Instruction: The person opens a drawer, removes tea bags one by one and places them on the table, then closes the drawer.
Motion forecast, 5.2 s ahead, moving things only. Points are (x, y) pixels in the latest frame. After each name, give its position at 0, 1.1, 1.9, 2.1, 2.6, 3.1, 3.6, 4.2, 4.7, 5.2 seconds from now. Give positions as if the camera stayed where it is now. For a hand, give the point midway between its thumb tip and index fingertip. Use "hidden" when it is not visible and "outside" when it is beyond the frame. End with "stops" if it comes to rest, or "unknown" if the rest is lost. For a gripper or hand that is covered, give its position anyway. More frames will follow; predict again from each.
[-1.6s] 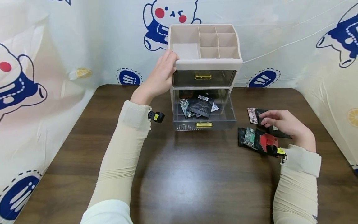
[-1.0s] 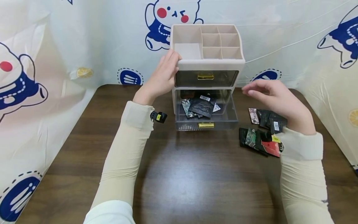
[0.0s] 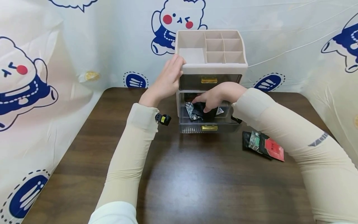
black tea bag with barcode: (205, 110) (218, 115) (221, 115) (222, 114) (222, 112) (229, 102) (262, 100) (292, 129) (287, 145) (291, 147)
right hand: (192, 108) (206, 114) (210, 105) (210, 104) (209, 100) (218, 87) (260, 84) (295, 119) (289, 137) (296, 136)

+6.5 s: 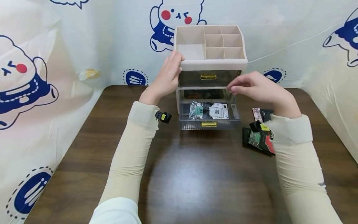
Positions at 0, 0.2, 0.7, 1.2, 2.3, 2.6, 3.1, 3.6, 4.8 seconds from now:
tea bag with white label: (216, 111) (216, 111) (217, 111) (218, 112) (219, 112) (219, 110) (229, 100) (269, 103) (300, 145)
right hand: (225, 89) (213, 89) (204, 98) (203, 102) (207, 105) (207, 102) (220, 85) (266, 89) (294, 133)

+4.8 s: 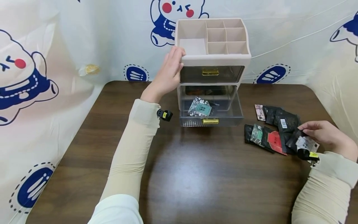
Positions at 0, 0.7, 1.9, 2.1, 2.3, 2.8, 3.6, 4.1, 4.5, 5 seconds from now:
tea bag with white label: (303, 143) (309, 151) stops
tea bag with teal label: (202, 108) (202, 108) (202, 108) (202, 108) (202, 108) (201, 110) (203, 110) (203, 109) (210, 101) (255, 88)
right hand: (297, 131) (283, 108) (200, 95) (198, 100) (196, 101) (192, 102) (195, 102) (195, 101) (203, 88) (253, 74)

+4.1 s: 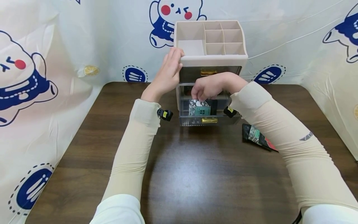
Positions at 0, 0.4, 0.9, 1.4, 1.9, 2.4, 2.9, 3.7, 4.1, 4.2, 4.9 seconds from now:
clear plastic drawer with gold handle: (209, 116) (209, 116) (209, 116) (209, 116) (209, 116) (209, 116) (209, 116) (208, 107) (207, 97) (207, 94) (206, 91)
tea bag with teal label: (202, 108) (209, 100) (252, 87) (291, 114) (297, 136) (294, 133) stops
right hand: (194, 101) (201, 88) (250, 74) (287, 104) (290, 125) (293, 115) (244, 105) (207, 112) (204, 98) (204, 95) (205, 102)

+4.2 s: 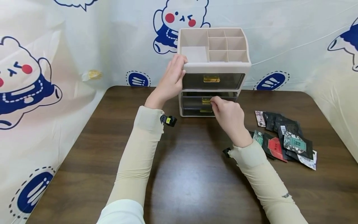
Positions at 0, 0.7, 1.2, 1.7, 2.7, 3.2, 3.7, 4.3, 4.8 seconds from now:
clear plastic drawer with gold handle: (208, 112) (208, 112) (204, 111) (205, 111) (209, 126) (210, 129) stops
right hand: (207, 101) (207, 107) (203, 108) (203, 108) (204, 129) (204, 135) (206, 124) (187, 110) (187, 119)

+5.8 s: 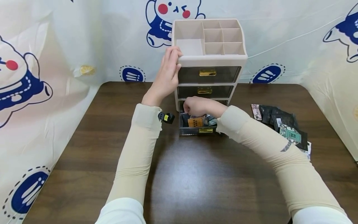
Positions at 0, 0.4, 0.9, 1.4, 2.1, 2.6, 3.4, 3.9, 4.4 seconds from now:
tea bag with orange label: (195, 121) (198, 117) (221, 108) (257, 108) (258, 113) (254, 115) stops
right hand: (183, 113) (191, 106) (218, 96) (258, 97) (261, 106) (262, 108) (235, 94) (195, 106) (188, 108)

